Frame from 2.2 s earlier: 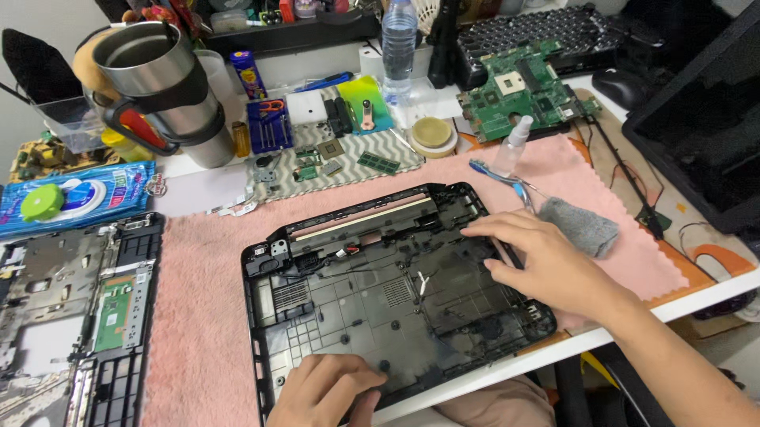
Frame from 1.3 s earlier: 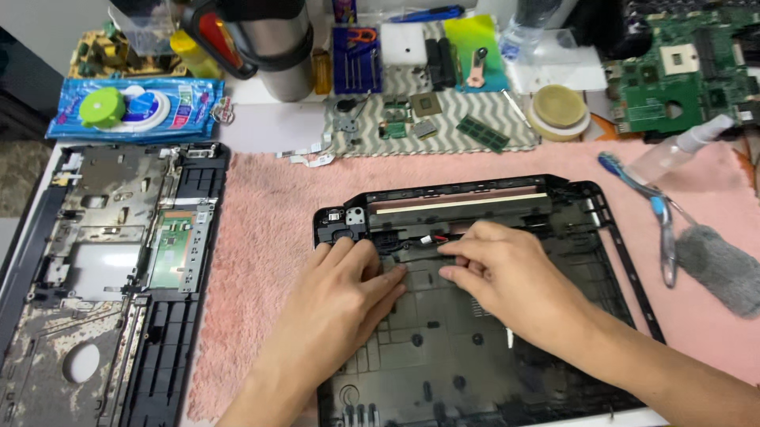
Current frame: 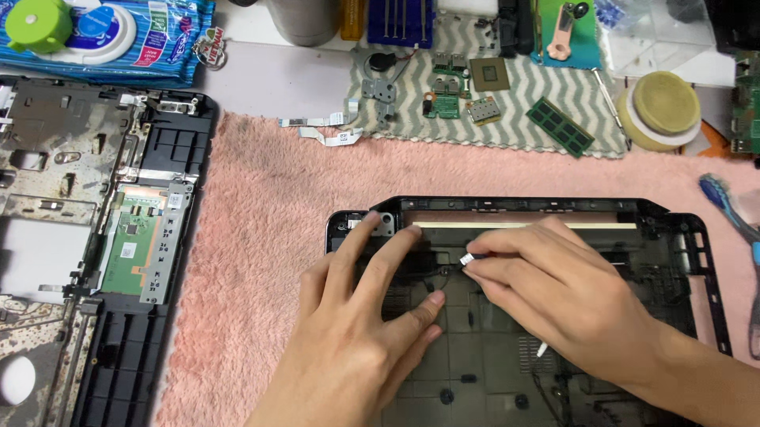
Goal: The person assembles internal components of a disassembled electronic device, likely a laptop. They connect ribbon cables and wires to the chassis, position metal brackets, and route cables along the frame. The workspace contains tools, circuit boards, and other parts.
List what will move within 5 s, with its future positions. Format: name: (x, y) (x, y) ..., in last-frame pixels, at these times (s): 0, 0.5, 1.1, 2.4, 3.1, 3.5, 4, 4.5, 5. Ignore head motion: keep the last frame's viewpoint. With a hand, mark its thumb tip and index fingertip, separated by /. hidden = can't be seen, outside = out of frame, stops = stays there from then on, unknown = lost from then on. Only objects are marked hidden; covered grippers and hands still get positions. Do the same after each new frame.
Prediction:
black and red cable with white label: (468, 259) (468, 261) (476, 269) (476, 272) (478, 277) stops
left hand: (440, 326)/(438, 309) (440, 325)/(439, 302) (441, 324)/(438, 300) (442, 318)/(434, 284) (432, 303)/(404, 283) (433, 306)/(401, 288) (430, 303)/(400, 288) (426, 305)/(393, 292) (421, 304)/(394, 289)
right hand: (483, 281)/(474, 268) (477, 284)/(470, 254) (499, 285)/(484, 275) (509, 296)/(503, 278) (511, 284)/(507, 280) (511, 285)/(509, 280) (512, 286)/(507, 282) (512, 291)/(512, 287) (518, 289)/(517, 278)

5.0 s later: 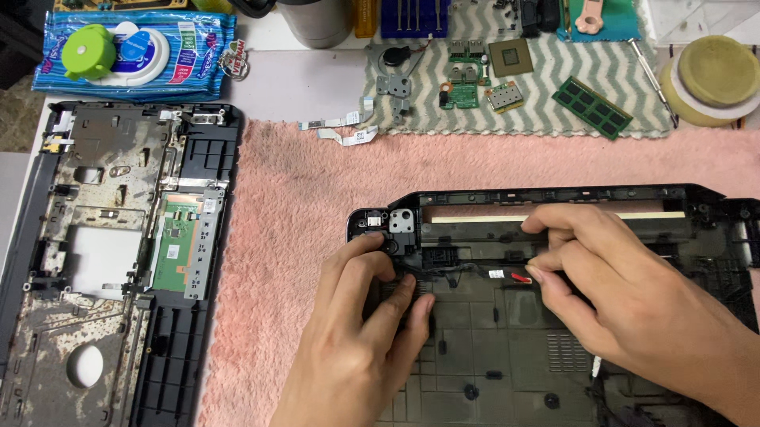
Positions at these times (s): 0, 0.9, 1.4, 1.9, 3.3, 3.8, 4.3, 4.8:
left hand: (434, 301)/(408, 286) (427, 297)/(399, 270) (429, 298)/(409, 266) (428, 296)/(412, 267) (438, 294)/(427, 270) (452, 302)/(449, 274) (435, 295)/(436, 268) (456, 307)/(449, 268)
right hand: (542, 284)/(541, 272) (542, 270)/(546, 261) (544, 284)/(542, 273) (542, 281)/(548, 275) (537, 273)/(549, 269) (536, 279)/(548, 272) (533, 277)/(542, 273) (527, 292)/(531, 267)

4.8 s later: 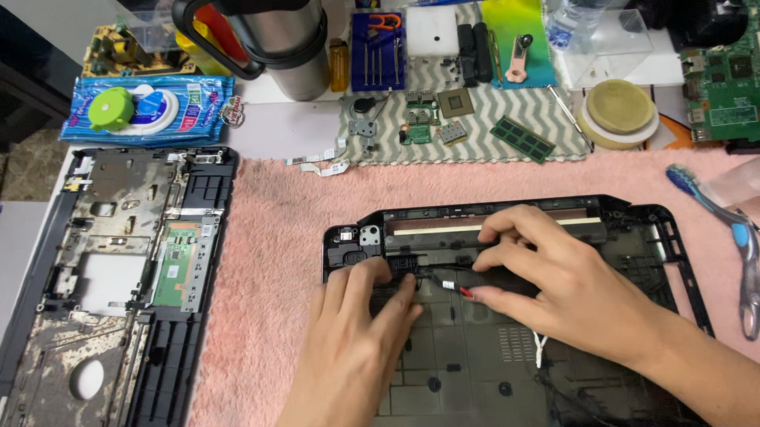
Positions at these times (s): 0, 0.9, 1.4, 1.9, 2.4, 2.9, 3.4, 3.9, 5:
black and red cable with white label: (449, 283) (436, 272) (427, 273) (430, 276) (424, 271) (427, 270) (450, 267) (429, 264) (419, 266)
thin silver precision screwdriver: (569, 115) (569, 115) (569, 115) (569, 115) (569, 115) (569, 115) (569, 115) (567, 102) (496, 257)
left hand: (417, 309)/(409, 276) (415, 317)/(413, 276) (417, 320)/(414, 274) (422, 322)/(418, 274) (424, 322)/(419, 275) (423, 316)/(422, 274) (410, 306)/(425, 271) (401, 287)/(407, 272) (395, 287)/(379, 265)
right hand: (478, 294)/(479, 273) (456, 282)/(435, 264) (462, 296)/(436, 271) (469, 286)/(433, 274) (443, 275)/(434, 269) (444, 272)/(431, 266) (449, 286)/(438, 267) (600, 104)/(570, 86) (450, 263)/(455, 256)

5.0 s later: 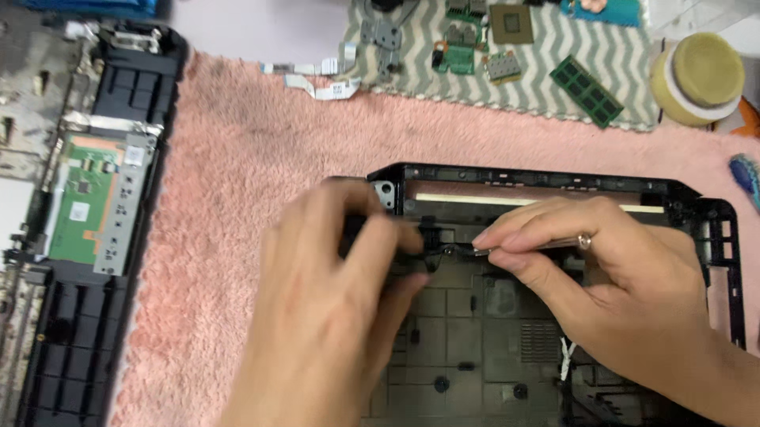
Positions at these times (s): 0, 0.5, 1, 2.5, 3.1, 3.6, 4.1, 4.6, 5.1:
black and red cable with white label: (457, 249) (457, 249) (450, 246) (451, 249) (485, 248) (480, 245) stops
thin silver precision screwdriver: (546, 244) (541, 245) (528, 255) hidden (633, 224) (522, 259) (540, 236) (544, 274) (522, 294)
left hand: (417, 272)/(401, 242) (429, 277)/(437, 167) (437, 248)/(432, 168) (437, 249)/(437, 167) (444, 245)/(438, 158) (449, 244)/(435, 160) (447, 244)/(443, 150) (448, 246)/(438, 201) (450, 246)/(468, 217)
right hand: (495, 249)/(506, 241) (480, 246)/(509, 237) (470, 246)/(483, 250) (466, 254)/(486, 255) (618, 229)/(566, 210) (518, 258)/(502, 245) (522, 242)/(510, 217) (546, 266)/(525, 248) (518, 276)/(498, 238)

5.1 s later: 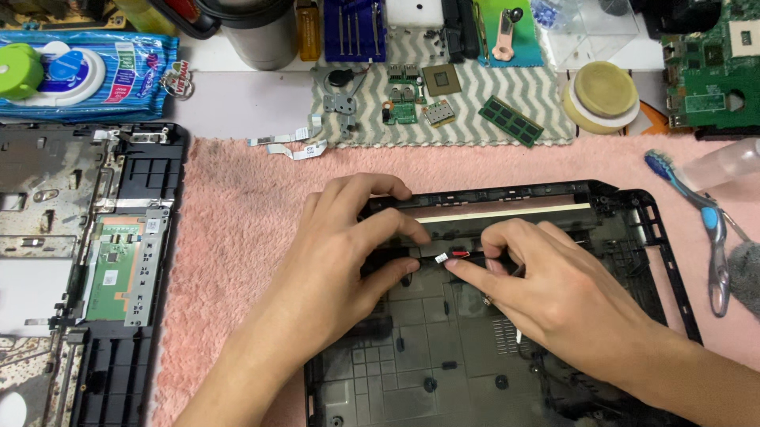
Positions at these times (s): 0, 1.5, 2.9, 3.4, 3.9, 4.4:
black and red cable with white label: (442, 257) (445, 261) (472, 257) (452, 267) (457, 264) (444, 261)
thin silver precision screwdriver: (489, 300) (521, 304) (552, 249) (542, 306) (578, 255) (619, 198)
left hand: (414, 266)/(421, 240) (416, 268)/(416, 232) (505, 305)/(495, 261) (513, 288)/(499, 253) (511, 268)/(504, 241) (472, 256)/(506, 248)
right hand: (480, 284)/(457, 255) (524, 280)/(481, 259) (528, 260)/(542, 260) (538, 333)/(514, 271) (529, 299)/(523, 268) (647, 220)/(603, 204)

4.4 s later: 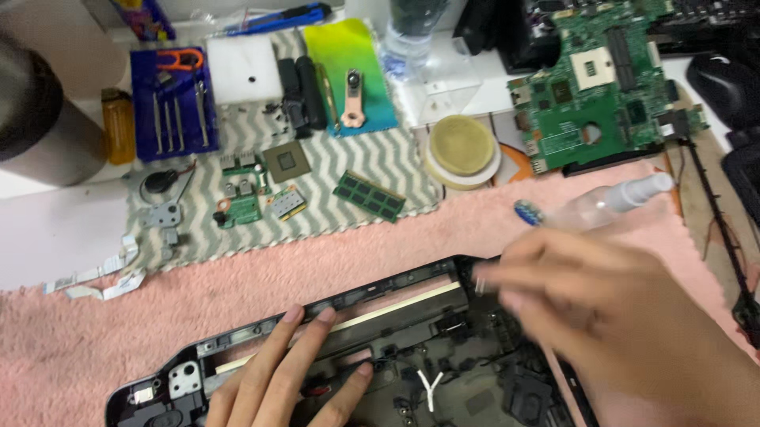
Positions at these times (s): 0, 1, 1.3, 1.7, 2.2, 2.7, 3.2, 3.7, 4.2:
thin silver precision screwdriver: (481, 285) hidden hidden hidden hidden hidden (432, 170) stops
grey metal hinge bracket: (161, 217) (161, 217) (161, 217) (161, 217) (161, 217) (144, 256) (373, 401) (368, 278) (350, 276)
left hand: (343, 374)/(377, 361) (240, 353)/(239, 355) (173, 346)/(172, 353) (153, 308)/(153, 315) (95, 308)/(110, 309) (78, 325)/(93, 319) (376, 375)/(421, 372) (393, 298)/(399, 248) (377, 286)/(374, 247)
right hand: (516, 302)/(473, 286) (345, 197)/(340, 186) (230, 121)/(230, 120) (218, 116)/(223, 113) (182, 151)/(187, 154) (107, 242)/(117, 235) (492, 401)/(474, 389) (499, 313)/(513, 307) (507, 286)/(502, 276)

